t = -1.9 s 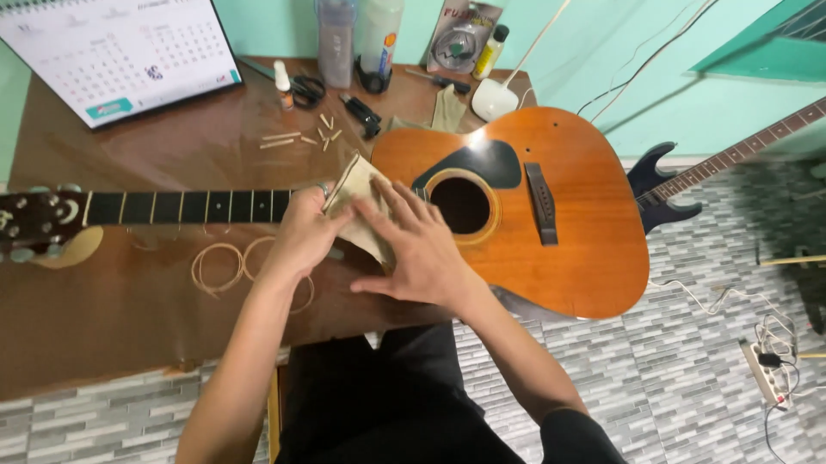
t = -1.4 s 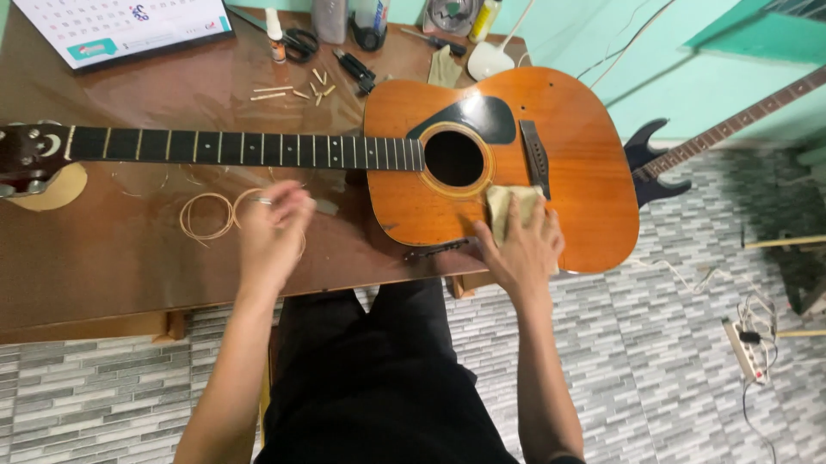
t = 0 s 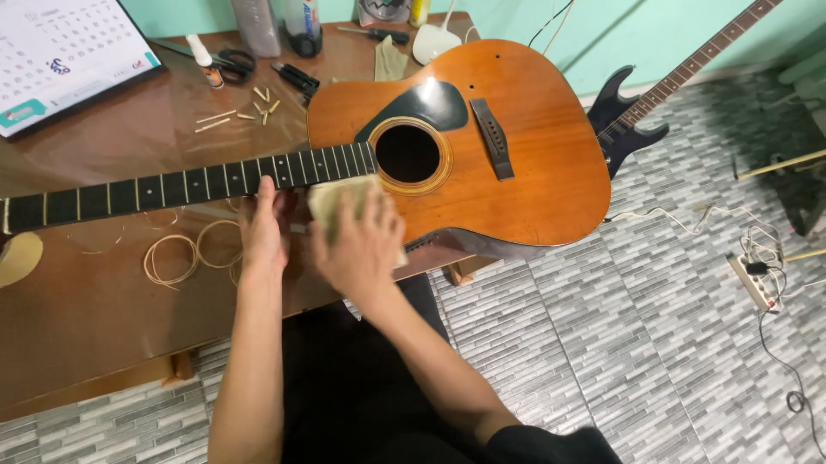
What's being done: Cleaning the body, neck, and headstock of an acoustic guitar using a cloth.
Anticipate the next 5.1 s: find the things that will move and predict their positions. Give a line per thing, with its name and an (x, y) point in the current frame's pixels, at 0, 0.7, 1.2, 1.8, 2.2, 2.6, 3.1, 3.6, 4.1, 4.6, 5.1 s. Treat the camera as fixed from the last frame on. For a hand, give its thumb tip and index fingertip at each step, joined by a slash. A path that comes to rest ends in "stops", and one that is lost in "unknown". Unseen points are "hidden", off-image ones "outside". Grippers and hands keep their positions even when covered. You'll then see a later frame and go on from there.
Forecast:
beige folded cleaning cloth: (348, 213) (398, 148) (370, 109) (337, 107) (374, 109) (408, 101) (526, 95) (549, 140) (540, 169) (412, 216) (562, 105)
left hand: (268, 185)/(261, 186) (276, 180)/(265, 185) (279, 188)/(277, 193) (277, 192)/(277, 205) (281, 194)/(282, 201) (278, 188)/(279, 202) (275, 188)/(266, 198) (278, 190)/(267, 195) (272, 182)/(260, 188) (271, 181)/(265, 187) (275, 180)/(255, 204)
right hand: (315, 228)/(343, 191) (390, 156)/(390, 116) (366, 127)/(366, 97) (340, 124)/(346, 93) (362, 135)/(353, 116) (378, 97)/(384, 71) (518, 86)/(533, 60) (545, 120)/(560, 97) (526, 170)/(531, 141) (379, 221)/(390, 185) (558, 82)/(578, 75)

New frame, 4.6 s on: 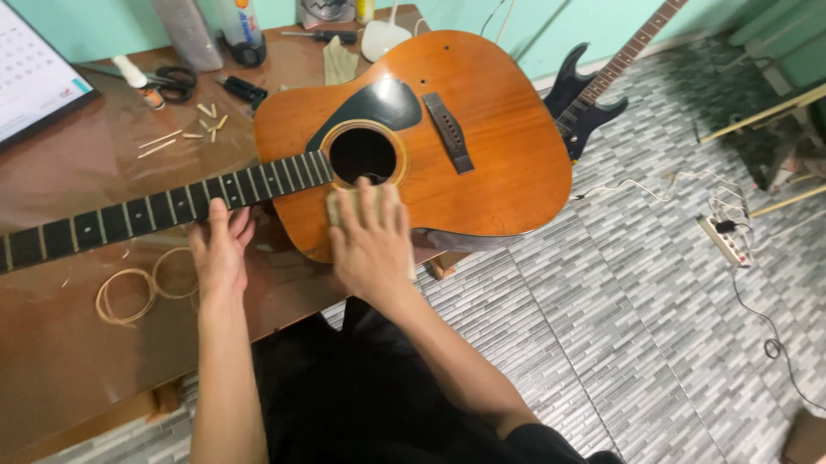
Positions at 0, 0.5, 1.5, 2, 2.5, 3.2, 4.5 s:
beige folded cleaning cloth: (366, 222) (510, 89) (283, 131) (409, 157) (324, 103) (399, 105) (313, 105)
left hand: (214, 202)/(211, 207) (217, 200)/(203, 227) (220, 211)/(219, 217) (217, 203)/(205, 215) (214, 204)/(197, 222) (220, 212)/(211, 218) (213, 209)/(210, 211)
right hand: (332, 232)/(340, 193) (503, 67)/(522, 57) (252, 134)/(234, 113) (393, 179)/(391, 143) (291, 129)/(305, 81) (383, 164)/(402, 127) (301, 121)/(289, 108)

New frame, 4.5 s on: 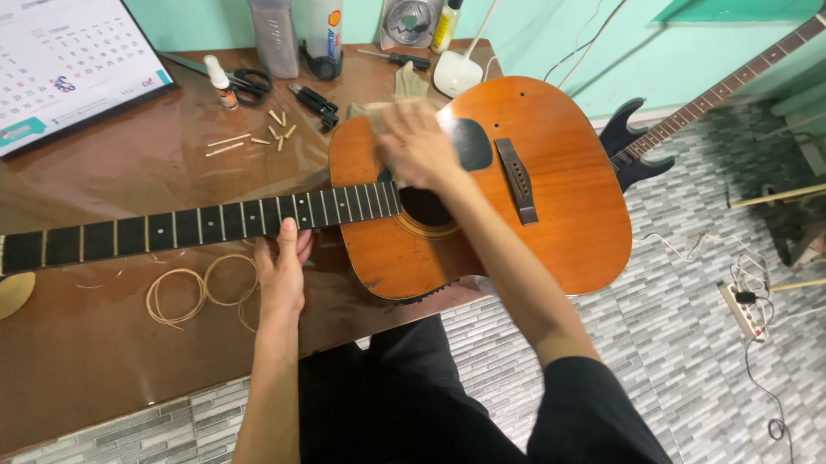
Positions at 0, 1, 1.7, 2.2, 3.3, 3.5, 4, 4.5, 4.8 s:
beige folded cleaning cloth: (394, 129) (462, 148) (444, 125) (458, 119) (557, 203) (541, 164) (442, 117) (543, 104) (601, 215)
left hand: (286, 220)/(277, 219) (289, 226)/(268, 233) (284, 225)/(257, 242) (286, 223)/(261, 233) (273, 229)/(254, 229) (279, 228)/(262, 226) (280, 225)/(249, 243) (281, 226)/(258, 229) (276, 221)/(244, 235)
right hand: (379, 143)/(369, 128) (443, 148)/(462, 119) (432, 127)/(440, 99) (454, 166)/(443, 107) (543, 212)/(533, 181) (531, 166)/(525, 141) (427, 124)/(417, 100) (529, 87)/(533, 72) (590, 211)/(596, 182)

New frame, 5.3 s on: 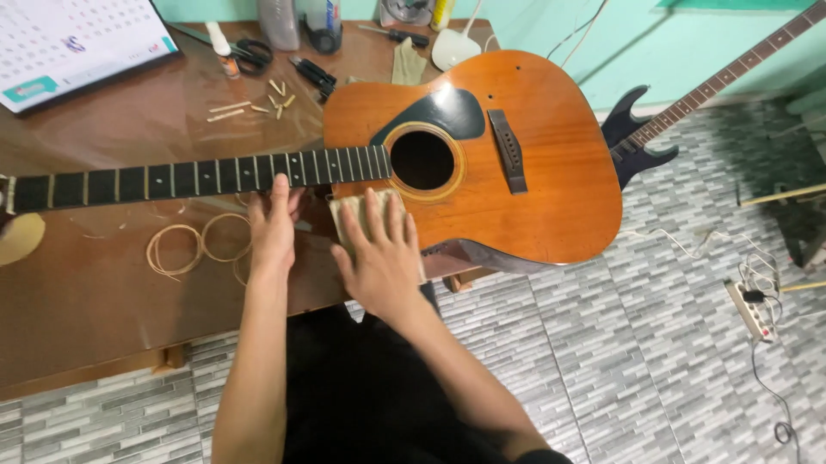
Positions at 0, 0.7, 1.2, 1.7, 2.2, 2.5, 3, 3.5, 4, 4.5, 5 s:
beige folded cleaning cloth: (370, 226) (410, 262) (281, 241) (284, 196) (74, 205) (33, 208) (288, 181) (297, 183) (322, 168) (356, 156) (303, 156)
left hand: (279, 178)/(258, 189) (309, 283)/(316, 253) (267, 244)/(260, 237) (250, 199)/(269, 178) (1, 222)/(67, 191) outside/(37, 201) (252, 184)/(265, 172) (330, 198)/(308, 173) (314, 202)/(291, 153) (341, 208)/(313, 114) (57, 207)/(87, 212)
right hand: (331, 250)/(342, 206) (424, 252)/(433, 213) (356, 166)/(361, 141) (333, 188)/(342, 149) (327, 192)/(344, 154) (325, 190)/(342, 153) (337, 188)/(342, 149) (345, 190)/(343, 153) (339, 198)/(344, 137) (352, 167)/(367, 167) (293, 180)/(294, 141)

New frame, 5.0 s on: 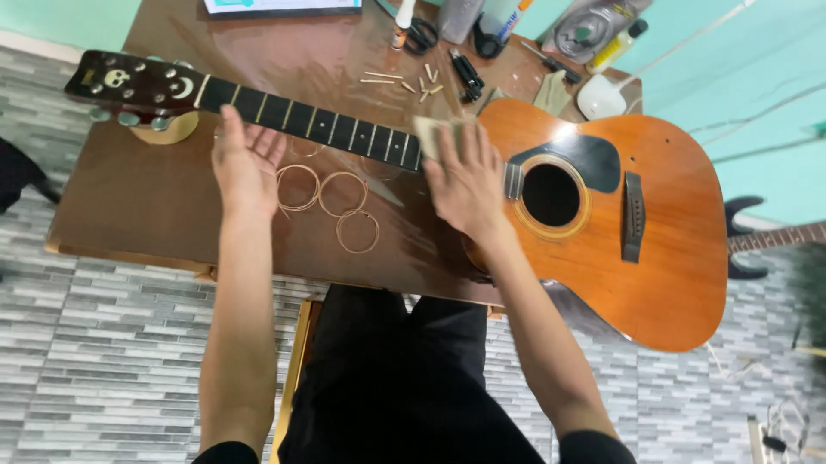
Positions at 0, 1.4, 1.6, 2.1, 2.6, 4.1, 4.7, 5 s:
beige folded cleaning cloth: (445, 144) (203, 101) (213, 84) (498, 171) (576, 127) (592, 232) (585, 149) (591, 243)
left hand: (222, 108)/(235, 119) (149, 80)/(199, 92) (167, 105)/(184, 93) (261, 119)/(274, 130) (399, 157)/(389, 165) (375, 153)/(373, 148) (383, 154)/(385, 148) (371, 148)/(370, 140)
right hand: (428, 163)/(442, 127) (176, 126)/(193, 77) (167, 112)/(200, 57) (475, 197)/(495, 160) (558, 118)/(570, 99) (565, 235)/(591, 212) (570, 145)/(600, 132) (565, 263)/(593, 226)

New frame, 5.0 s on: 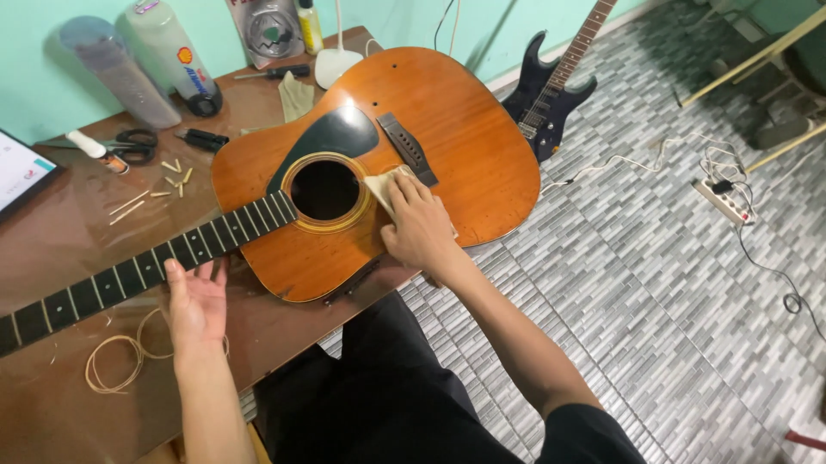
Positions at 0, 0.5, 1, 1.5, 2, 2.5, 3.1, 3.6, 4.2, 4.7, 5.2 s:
beige folded cleaning cloth: (398, 196) (371, 72) (440, 100) (492, 182) (424, 99) (479, 153) (426, 97) (386, 111) (338, 114) (323, 110) (328, 115)
left hand: (175, 268)/(170, 262) (177, 263)/(185, 258) (185, 266)/(176, 259) (182, 267)/(175, 261) (177, 260)/(191, 265) (168, 302)/(169, 310) (332, 306)/(335, 303) (329, 309)/(333, 304) (327, 314)/(333, 311) (332, 316)/(333, 314) (336, 316)/(335, 315)
right hand: (392, 228)/(389, 182) (379, 82)/(358, 39) (427, 121)/(395, 104) (482, 211)/(444, 188) (387, 100)/(379, 101) (466, 169)/(467, 142) (407, 94)/(393, 96) (361, 131)/(360, 128) (322, 132)/(325, 107) (332, 127)/(316, 119) (335, 106)/(325, 101)

